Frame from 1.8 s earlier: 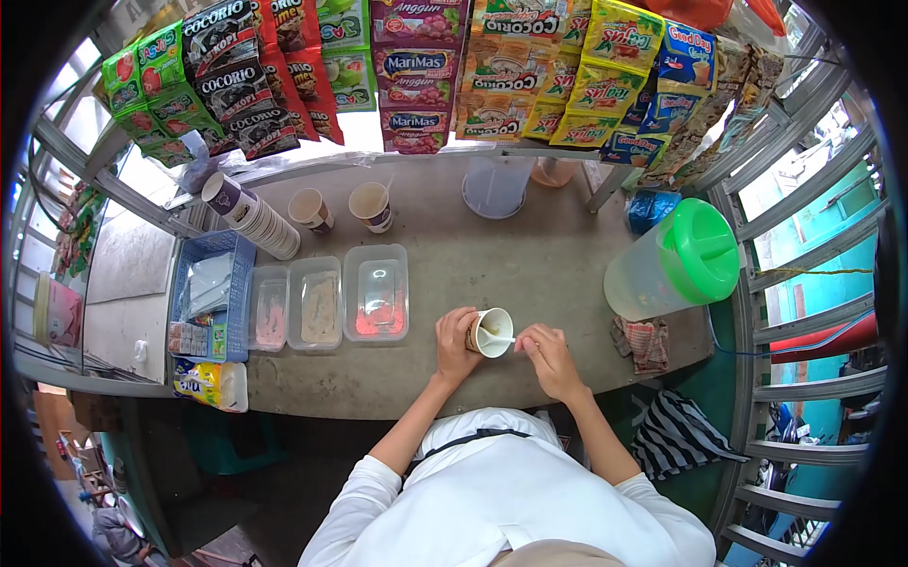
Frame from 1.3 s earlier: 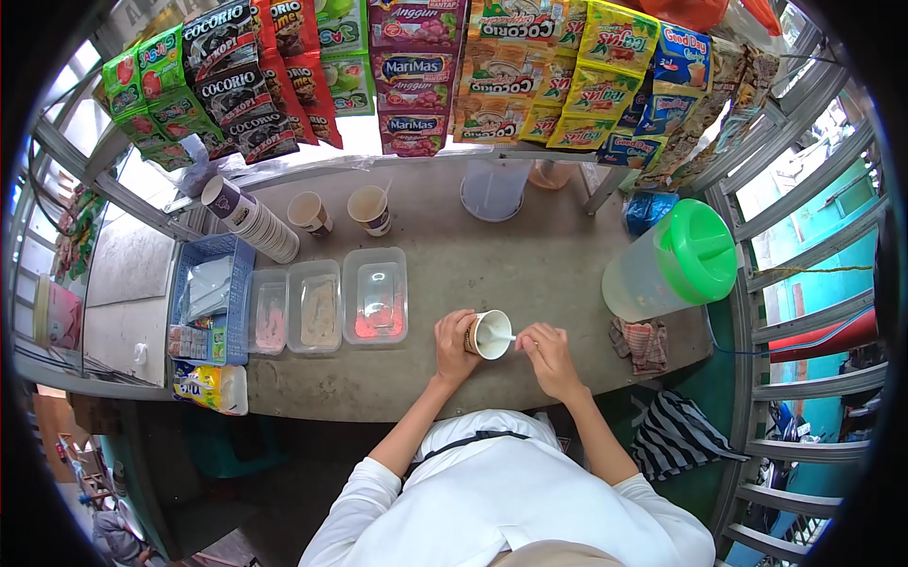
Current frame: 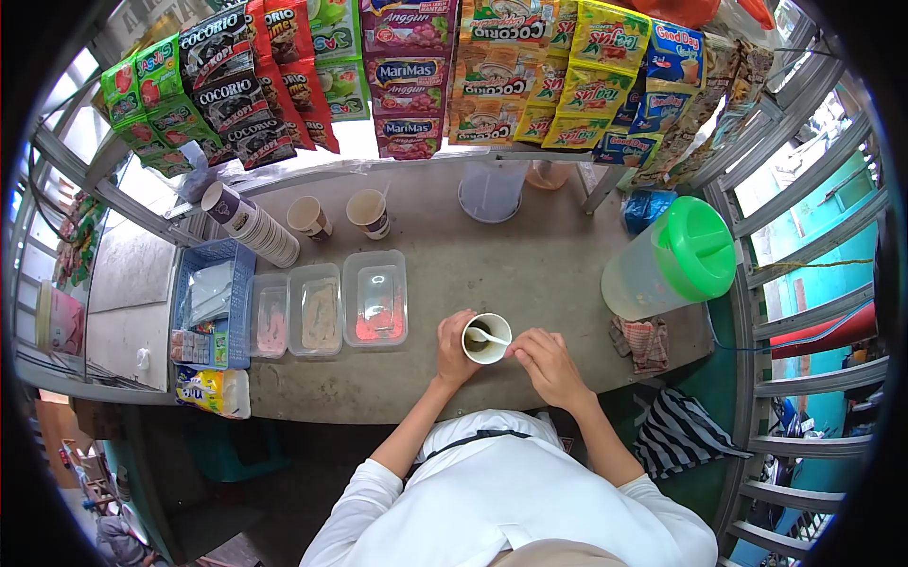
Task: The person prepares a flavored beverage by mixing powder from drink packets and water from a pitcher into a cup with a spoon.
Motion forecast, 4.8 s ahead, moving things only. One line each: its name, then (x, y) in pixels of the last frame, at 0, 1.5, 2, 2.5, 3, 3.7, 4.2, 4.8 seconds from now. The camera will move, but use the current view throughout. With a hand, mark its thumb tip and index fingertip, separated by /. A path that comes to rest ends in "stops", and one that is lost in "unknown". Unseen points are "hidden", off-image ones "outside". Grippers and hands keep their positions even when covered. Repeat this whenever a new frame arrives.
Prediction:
paper cup with white interior: (487, 339) (511, 338) (538, 337) (542, 327) (544, 320) (512, 314) (519, 309) (519, 309)
white plastic spoon: (491, 337) (572, 268) stops
left hand: (491, 344)/(471, 317) (529, 354)/(499, 317) (550, 353)/(526, 316) (554, 345)/(527, 305) (554, 341)/(530, 299) (530, 327)/(494, 294) (564, 357)/(531, 327) (678, 306)/(653, 222)
right hand: (519, 352)/(513, 355) (734, 285)/(719, 266) (732, 242)/(712, 219) (729, 239)/(704, 209) (721, 234)/(692, 203) (729, 233)/(704, 214) (732, 251)/(734, 228) (710, 252)/(696, 234)

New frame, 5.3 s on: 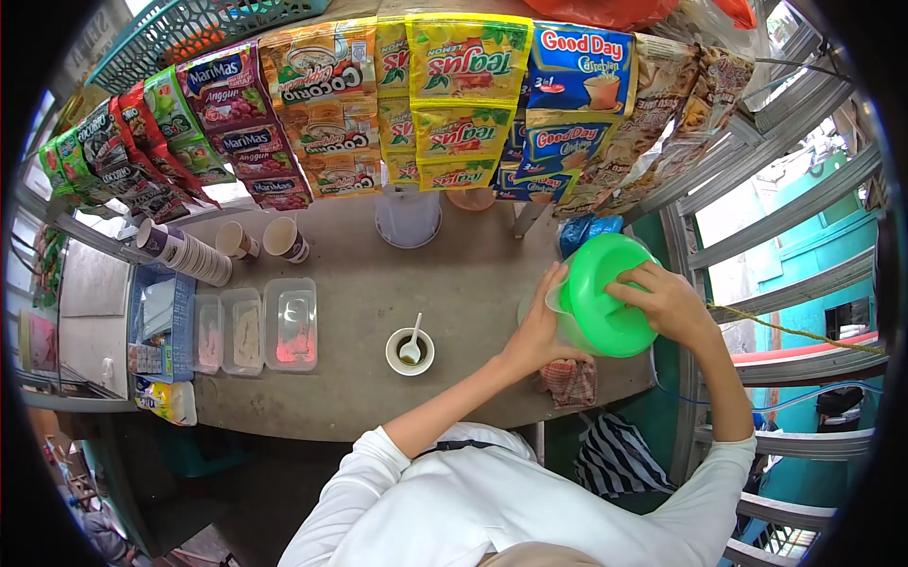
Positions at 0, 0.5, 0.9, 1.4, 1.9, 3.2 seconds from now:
paper cup with white interior: (410, 352) (410, 352) (410, 352) (419, 350) (427, 347) (443, 347)
clear pitcher with green lid: (597, 299) (596, 299) (598, 299) (594, 298) (573, 307) (554, 313)
left hand: (588, 362)/(567, 269) (587, 361)/(564, 269) (445, 374)/(407, 332) (433, 375)/(401, 332) (437, 369)/(408, 333) (447, 369)/(424, 330)
right hand: (634, 306)/(611, 290) (630, 306)/(614, 285) (669, 323)/(659, 308) (663, 281)/(636, 252) (635, 288)/(612, 253) (614, 300)/(597, 256)

